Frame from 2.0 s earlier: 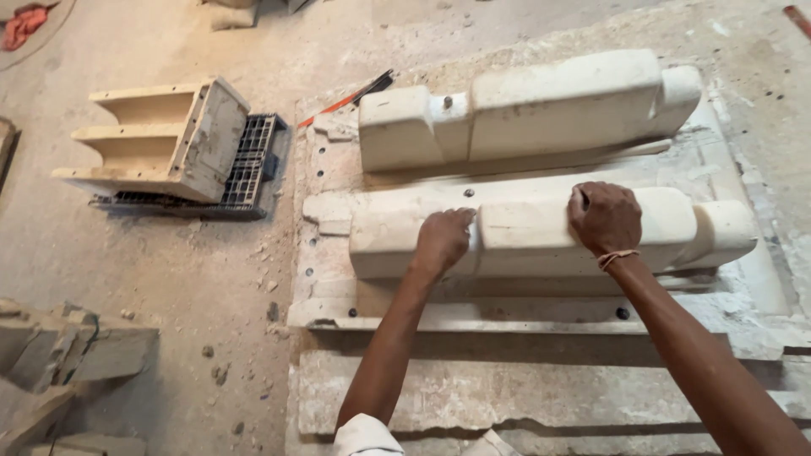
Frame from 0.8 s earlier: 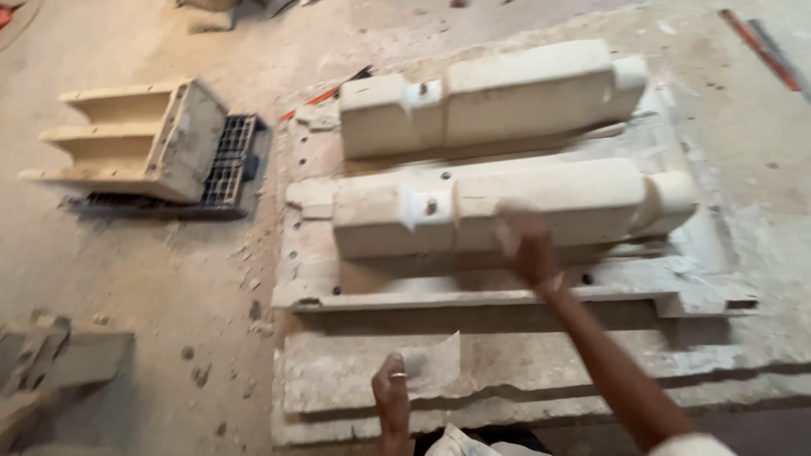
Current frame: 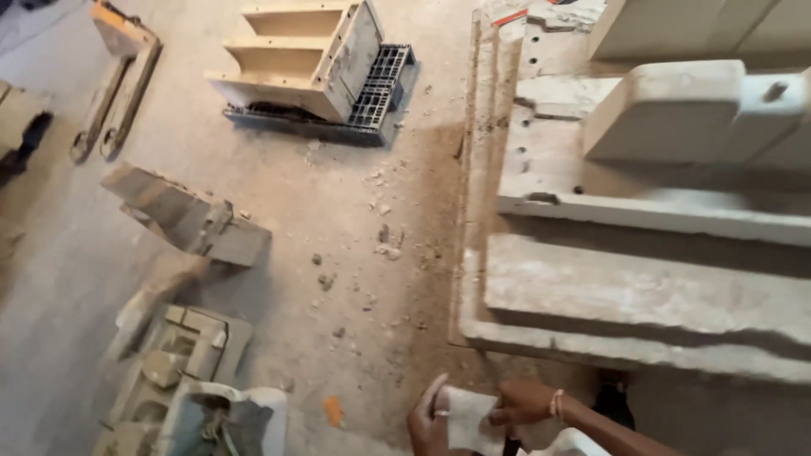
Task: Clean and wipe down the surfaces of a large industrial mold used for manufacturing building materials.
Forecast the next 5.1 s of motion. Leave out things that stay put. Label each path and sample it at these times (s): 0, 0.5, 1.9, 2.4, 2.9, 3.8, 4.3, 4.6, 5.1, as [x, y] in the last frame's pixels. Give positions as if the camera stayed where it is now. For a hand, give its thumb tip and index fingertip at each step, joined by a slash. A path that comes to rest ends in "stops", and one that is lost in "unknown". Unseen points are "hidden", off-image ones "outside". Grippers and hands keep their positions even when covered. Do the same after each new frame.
small whitish sanding mesh sheet: [470, 419] hidden [379, 75] [440, 23] outside outside [686, 42] [724, 95] [656, 149]
left hand: [444, 389]/[443, 379] [352, 364]/[352, 347] unknown
right hand: [489, 422]/[499, 430] [434, 344]/[453, 344] [360, 76]/[378, 78] unknown

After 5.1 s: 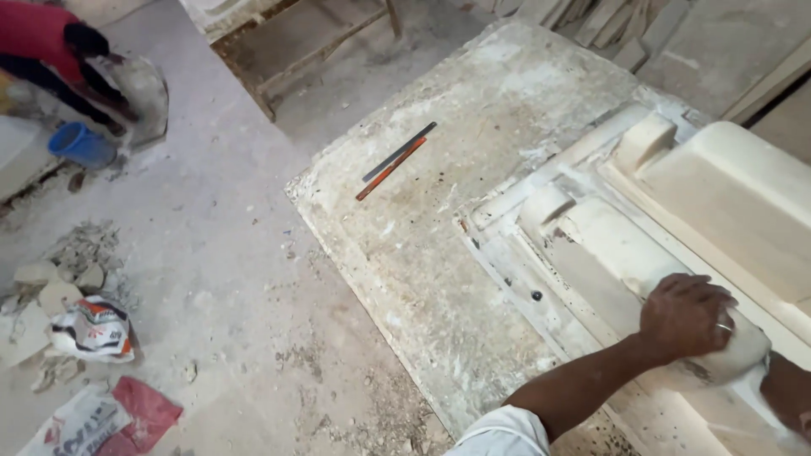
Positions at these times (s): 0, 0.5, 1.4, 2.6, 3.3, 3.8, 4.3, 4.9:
small whitish sanding mesh sheet: [755, 384] [753, 366] [757, 387] [760, 369] [748, 364] hidden hidden [788, 441]
left hand: [727, 316]/[723, 306] [731, 313]/[729, 299] [743, 322]/[743, 306] [740, 318]/[738, 298] [735, 312]/[732, 293] [733, 312]/[732, 290] [739, 326]/[738, 301] [752, 340]/[749, 317]
right hand: [749, 370]/[753, 347] [725, 384]/[766, 342] [731, 403]/[783, 363] [719, 366]/[741, 322] [727, 379]/[764, 345] [721, 380]/[760, 351] unknown

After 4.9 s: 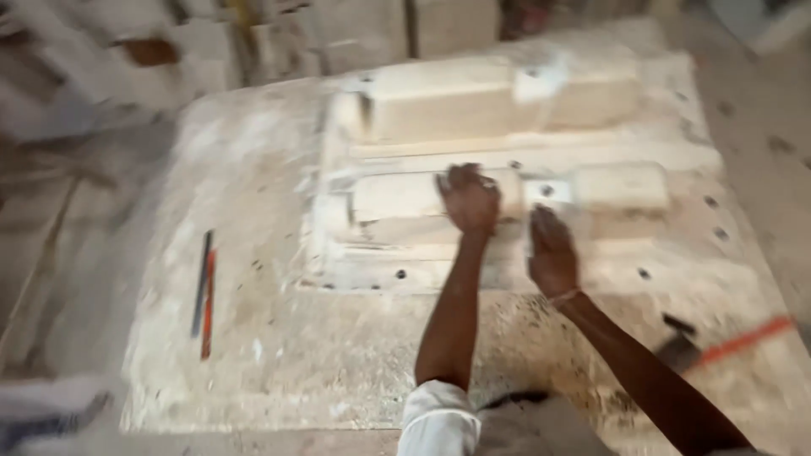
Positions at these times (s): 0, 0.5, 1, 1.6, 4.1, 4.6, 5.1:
small whitish sanding mesh sheet: [547, 215] [541, 229] [549, 234] [550, 242] hidden hidden hidden
right hand: [540, 249]/[531, 213] [520, 255]/[538, 218] [524, 266]/[544, 225] [522, 261]/[540, 231] unknown

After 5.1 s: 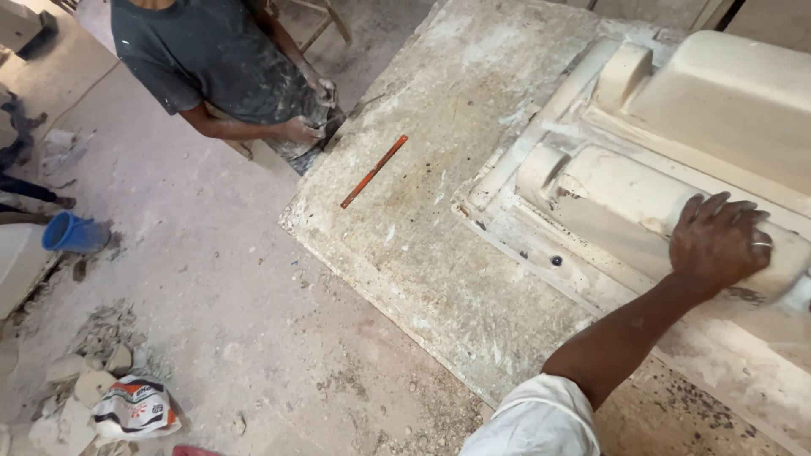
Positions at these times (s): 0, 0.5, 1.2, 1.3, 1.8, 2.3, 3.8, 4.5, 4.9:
small whitish sanding mesh sheet: hidden hidden hidden hidden hidden hidden outside outside [810, 346]
left hand: [763, 231]/[755, 218] [774, 241]/[773, 219] [780, 260]/[784, 244] [780, 263]/[781, 247] outside [794, 274]/[784, 258] [751, 256]/[762, 241] [759, 259]/[772, 246] [760, 263]/[774, 250]

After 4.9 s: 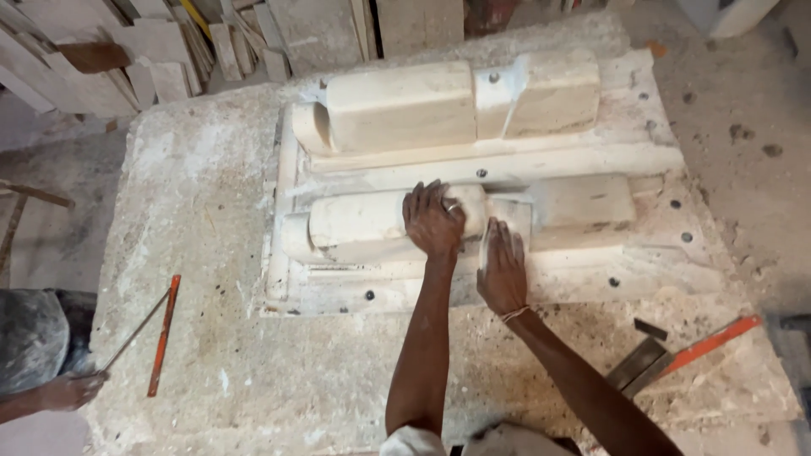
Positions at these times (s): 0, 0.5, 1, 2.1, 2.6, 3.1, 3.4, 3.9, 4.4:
small whitish sanding mesh sheet: [508, 223] [502, 216] [494, 182] [512, 243] [490, 225] [527, 272] [476, 317] [480, 208] [476, 195]
left hand: [443, 196]/[443, 183] [444, 195]/[442, 186] [454, 198]/[448, 191] [443, 204]/[443, 193] [437, 201]/[433, 191] [516, 286]/[489, 251] [457, 333]/[467, 325] [511, 223]/[509, 191] [508, 216]/[502, 190]
right hand: [486, 260]/[493, 218] [483, 259]/[493, 215] [482, 185]/[489, 160] [501, 267]/[500, 237] [490, 264]/[482, 229] [530, 363]/[521, 352] [508, 366]/[491, 342] [562, 191]/[557, 185] [564, 195]/[558, 187]

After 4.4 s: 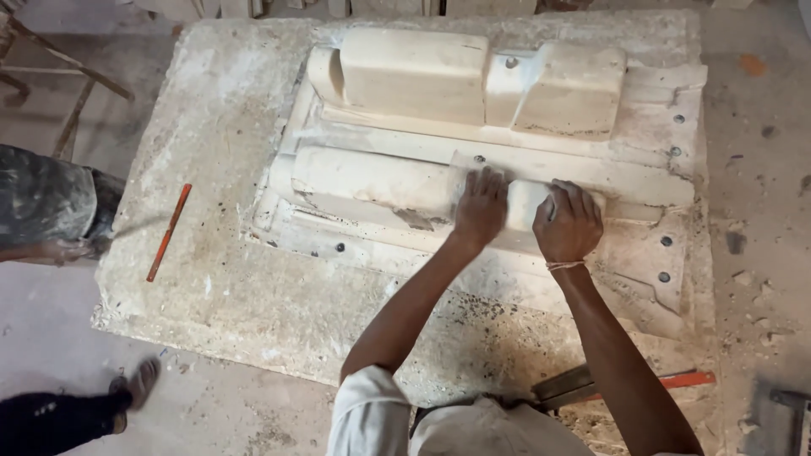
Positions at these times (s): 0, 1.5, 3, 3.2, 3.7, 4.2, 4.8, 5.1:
small whitish sanding mesh sheet: [474, 175] [495, 185] [497, 228] [473, 231] [499, 247] [487, 235] [480, 227] [485, 226]
left hand: [499, 205]/[501, 177] [497, 224]/[502, 191] [507, 246]/[504, 213] [491, 250]/[481, 217] [508, 257]/[493, 227] [498, 251]/[494, 217] [487, 246]/[487, 213] [505, 242]/[489, 214]
right hand: [553, 196]/[549, 186] [562, 199]/[559, 189] [560, 208]/[556, 196] [559, 211]/[556, 200] [557, 212]/[553, 199] [559, 209]/[554, 197] [553, 214]/[548, 198] [553, 213]/[550, 197]

